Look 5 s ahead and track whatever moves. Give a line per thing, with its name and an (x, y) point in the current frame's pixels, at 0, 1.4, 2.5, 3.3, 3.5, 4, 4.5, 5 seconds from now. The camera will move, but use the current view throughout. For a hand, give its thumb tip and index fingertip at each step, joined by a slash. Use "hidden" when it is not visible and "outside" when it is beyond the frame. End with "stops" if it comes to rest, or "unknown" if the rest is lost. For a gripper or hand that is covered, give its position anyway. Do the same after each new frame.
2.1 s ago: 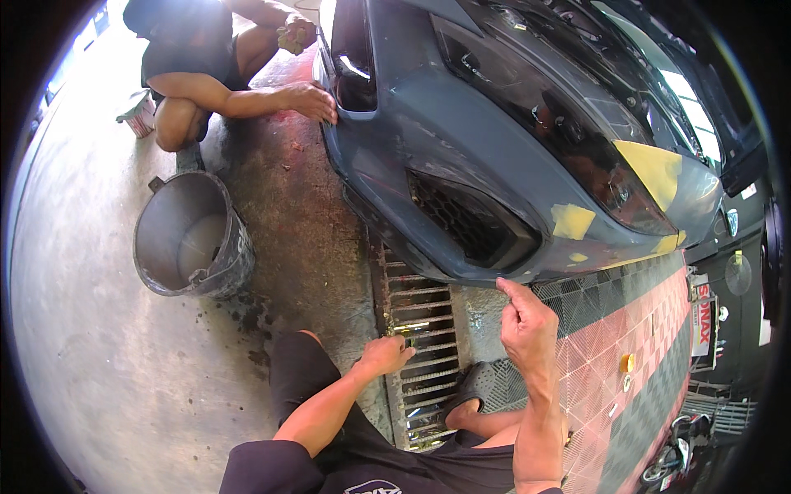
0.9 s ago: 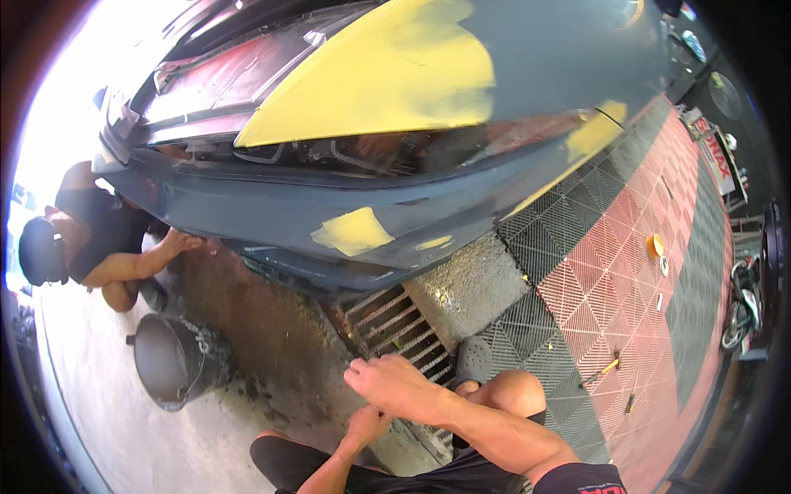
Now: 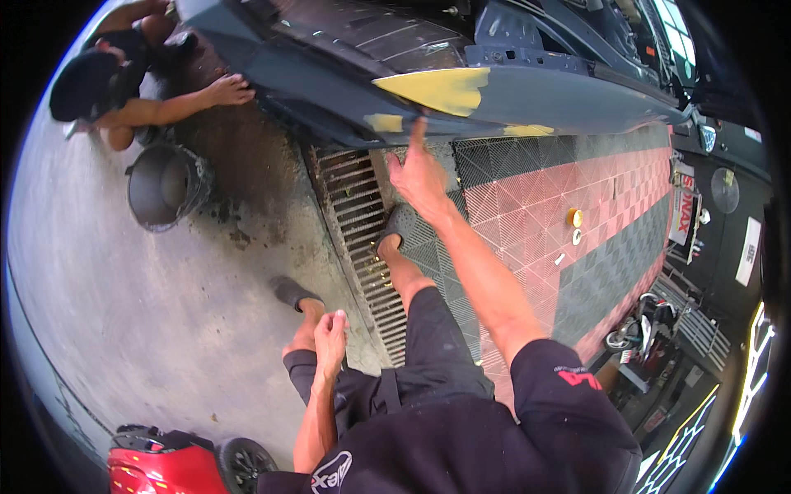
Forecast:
left hand: (339, 310)/(343, 318) (160, 401)/(168, 405) unknown
right hand: (393, 159)/(411, 130) (124, 225)/(131, 228) (52, 166)/(55, 171) unknown

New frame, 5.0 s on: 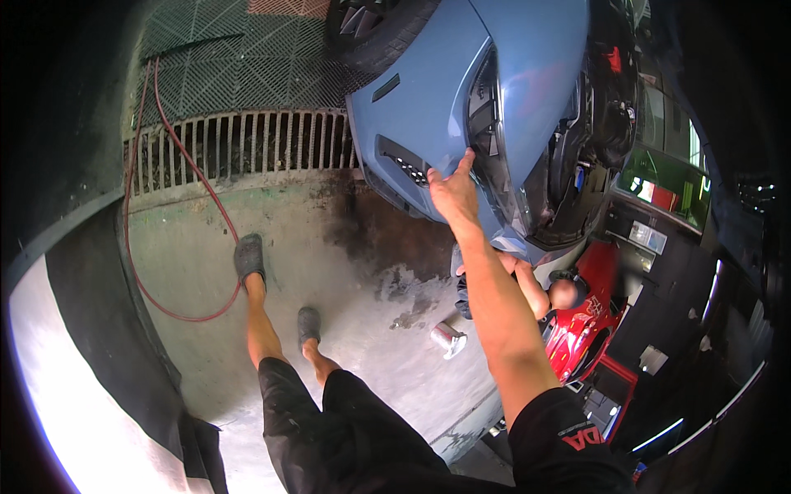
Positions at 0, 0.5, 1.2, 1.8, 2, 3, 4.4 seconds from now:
left hand: (257, 221)/(250, 221) (249, 265)/(240, 262) (209, 414)/(194, 403) (383, 373)/(370, 358) (397, 374)/(386, 363) (455, 383)/(447, 379) (530, 330)/(523, 333)
right hand: (431, 173)/(476, 152) (423, 183)/(457, 160) (369, 422)/(367, 424) (363, 449)/(355, 447) (378, 451)/(371, 449) (445, 439)/(443, 438) (563, 321)/(561, 323)

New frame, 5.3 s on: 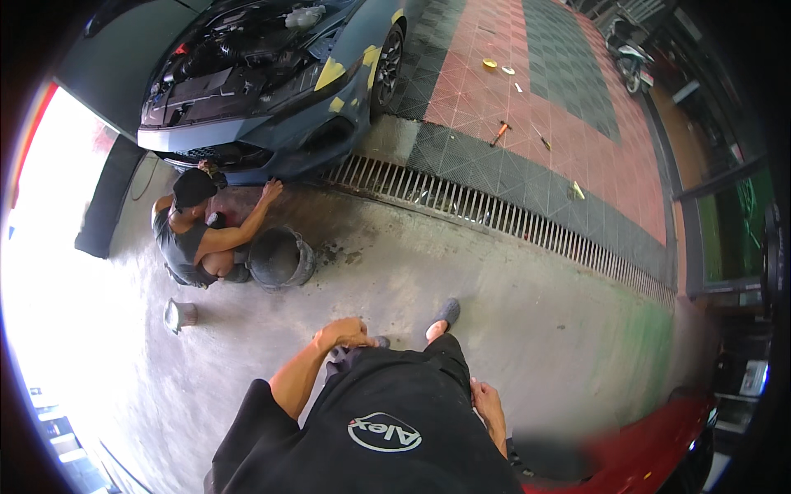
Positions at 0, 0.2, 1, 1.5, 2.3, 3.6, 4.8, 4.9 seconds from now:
small flat dark sanding block: hidden hidden (375, 191) (361, 235) hidden hidden hidden hidden
left hand: (376, 342)/(362, 339) (401, 323)/(386, 328) (400, 216)/(399, 226) (368, 219)/(371, 222) (367, 276)/(360, 279) (289, 66)/(283, 72) (297, 66)/(289, 72) (297, 66)/(289, 72)
right hand: (471, 379)/(470, 395) (489, 342)/(498, 356) (473, 213)/(476, 214) (437, 168)/(444, 177) (368, 147)/(369, 151) (336, 88)/(339, 91) (328, 90)/(335, 94) (328, 90)/(335, 94)

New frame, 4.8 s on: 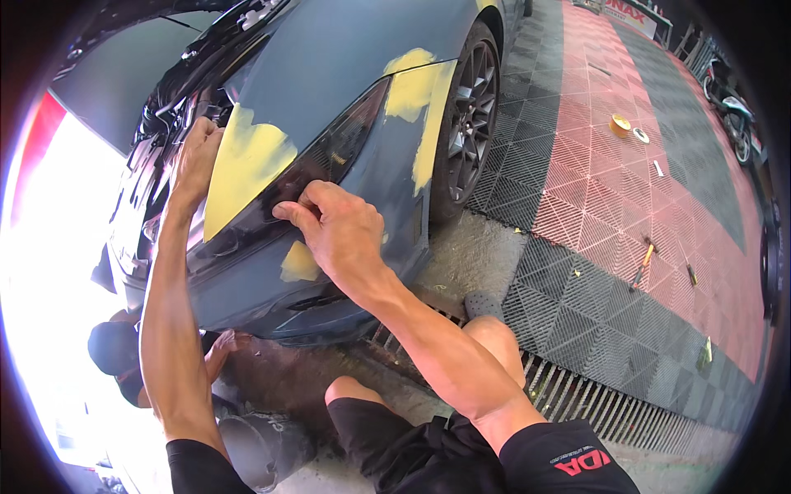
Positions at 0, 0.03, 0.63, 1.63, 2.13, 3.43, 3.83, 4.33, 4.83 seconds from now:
left hand: (219, 129)/(211, 145) (220, 129)/(212, 145) (236, 127)/(223, 131) (198, 236)/(175, 214) (220, 242)/(179, 216) (206, 241)/(177, 219) (191, 237)/(176, 217) (211, 131)/(213, 161) (210, 127)/(216, 152)
right hand: (274, 214)/(304, 219) (275, 213)/(304, 218) (287, 206)/(313, 209) (303, 195)/(330, 205) (312, 198)/(336, 208) (302, 210)/(326, 215) (312, 194)/(336, 216) (334, 219)/(369, 242) (324, 218)/(348, 245)

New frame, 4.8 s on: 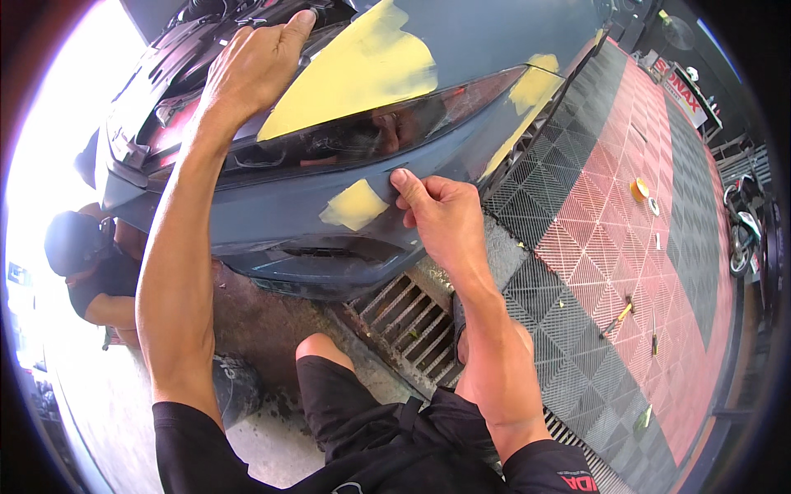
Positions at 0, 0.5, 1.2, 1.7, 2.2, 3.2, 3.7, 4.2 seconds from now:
left hand: (305, 19)/(286, 53) (175, 180)/(192, 151) (307, 293)/(337, 292) (312, 292)/(341, 287) (315, 289)/(342, 285) (322, 289)/(347, 283) stops
right hand: (393, 171)/(401, 209) (392, 175)/(404, 209) (400, 169)/(409, 206) (404, 164)/(407, 204) (408, 163)/(414, 199) (418, 160)/(422, 193) (419, 159)/(423, 192) (421, 157)/(428, 188)

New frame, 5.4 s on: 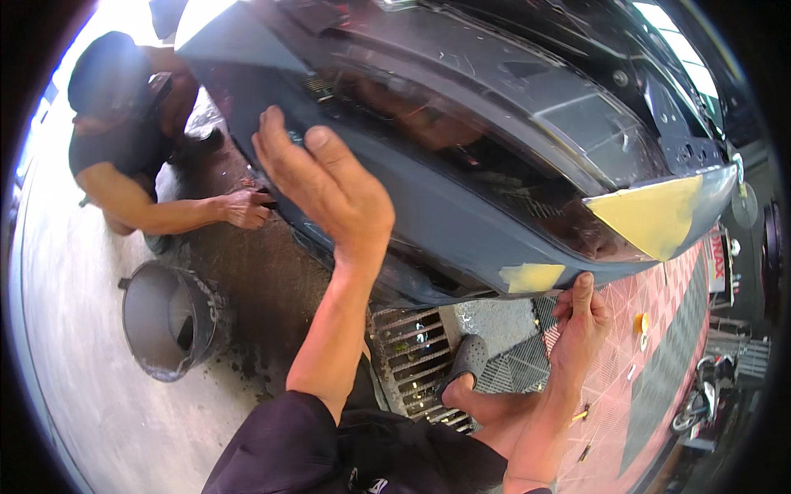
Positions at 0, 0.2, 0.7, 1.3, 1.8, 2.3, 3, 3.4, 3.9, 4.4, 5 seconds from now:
left hand: (320, 128)/(275, 106) (329, 121)/(279, 104) (390, 197)/(328, 154) (369, 159)/(326, 123) (373, 146)/(325, 118) (357, 145)/(323, 108) (370, 141)/(319, 116) (376, 148)/(320, 117) (411, 233)/(352, 193) (428, 240)/(360, 195) (417, 236)/(406, 234)
right hand: (590, 265)/(565, 289) (586, 263)/(562, 286) (578, 260)/(553, 286) (556, 261)/(534, 286) (559, 250)/(532, 275) (552, 247)/(526, 275) (560, 247)/(530, 277) (558, 245)/(531, 269) (565, 248)/(537, 273) stops

